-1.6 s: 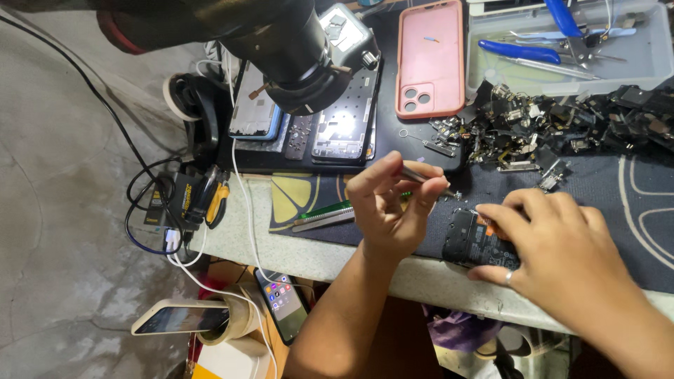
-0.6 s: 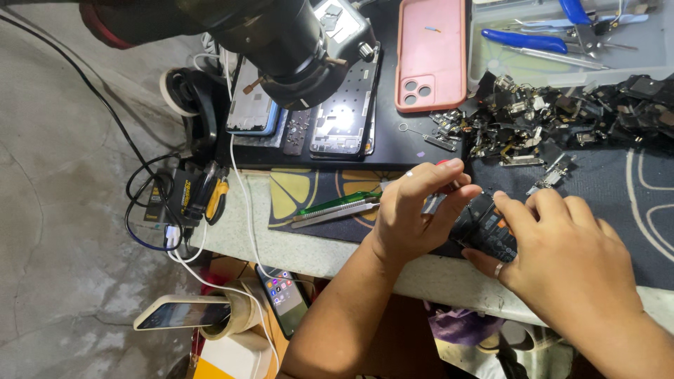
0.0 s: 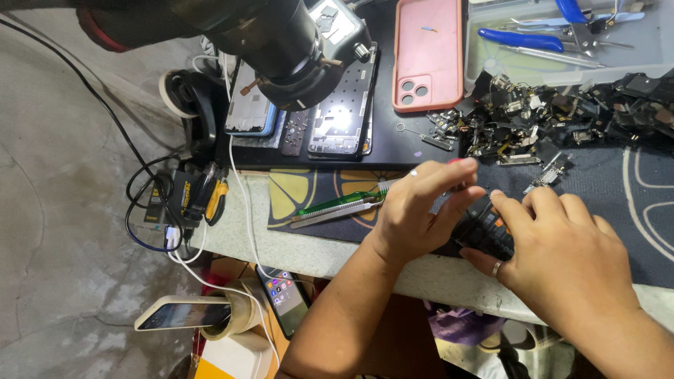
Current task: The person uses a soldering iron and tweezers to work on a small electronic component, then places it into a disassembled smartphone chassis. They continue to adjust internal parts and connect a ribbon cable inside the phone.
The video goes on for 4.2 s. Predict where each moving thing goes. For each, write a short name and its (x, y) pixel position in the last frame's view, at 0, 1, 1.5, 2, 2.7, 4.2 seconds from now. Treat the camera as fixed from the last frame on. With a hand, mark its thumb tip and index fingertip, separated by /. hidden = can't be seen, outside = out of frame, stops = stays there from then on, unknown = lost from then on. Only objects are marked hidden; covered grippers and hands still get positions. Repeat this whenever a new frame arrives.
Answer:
silver precision screwdriver with red cap: (462, 186) (472, 181) (474, 184) (453, 177) (449, 175) (433, 173)
left hand: (481, 192)/(466, 160) (478, 185)/(483, 158) (478, 185)/(483, 160) (458, 180)/(443, 140) (452, 177)/(422, 133) (426, 179)/(382, 143)
right hand: (471, 261)/(500, 198) (470, 257)/(489, 202) (471, 258)/(491, 205) (467, 256)/(491, 203) (490, 217)/(491, 197) (500, 204)/(494, 204)

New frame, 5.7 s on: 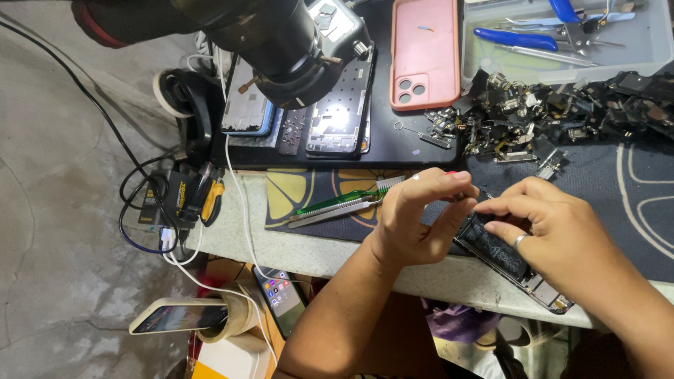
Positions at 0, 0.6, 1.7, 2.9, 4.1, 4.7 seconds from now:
silver precision screwdriver with red cap: (467, 193) hidden hidden hidden (446, 175) (444, 173)
left hand: (472, 199)/(460, 174) (488, 206)/(493, 181) (496, 214)/(502, 185) (485, 208)/(490, 181) (460, 178)/(410, 136) (454, 173)/(403, 135)
right hand: (485, 226)/(482, 207) (485, 230)/(485, 214) (488, 230)/(489, 212) (482, 225)/(484, 206) (489, 220)/(491, 202) (494, 213)/(494, 199)

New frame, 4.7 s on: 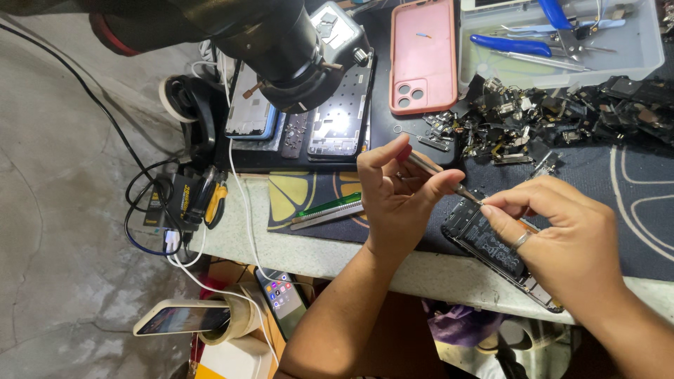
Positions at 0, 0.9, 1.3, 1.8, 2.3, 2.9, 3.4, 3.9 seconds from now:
silver precision screwdriver with red cap: (442, 176) (440, 175) (444, 177) (432, 180) (434, 185) (440, 185) (425, 185) (438, 188)
left hand: (452, 176)/(403, 139) (450, 174)/(401, 137) (452, 176)/(403, 140) (428, 190)/(372, 162) (435, 191)/(380, 163) (441, 193)/(385, 163) (432, 184)/(397, 158) (456, 190)/(435, 166)
right hand: (491, 215)/(491, 201) (491, 216)/(489, 201) (493, 215)/(495, 203) (509, 199)/(500, 200) (509, 199)/(499, 201) (511, 202)/(501, 203) (485, 231)/(484, 195) (462, 245)/(485, 194)

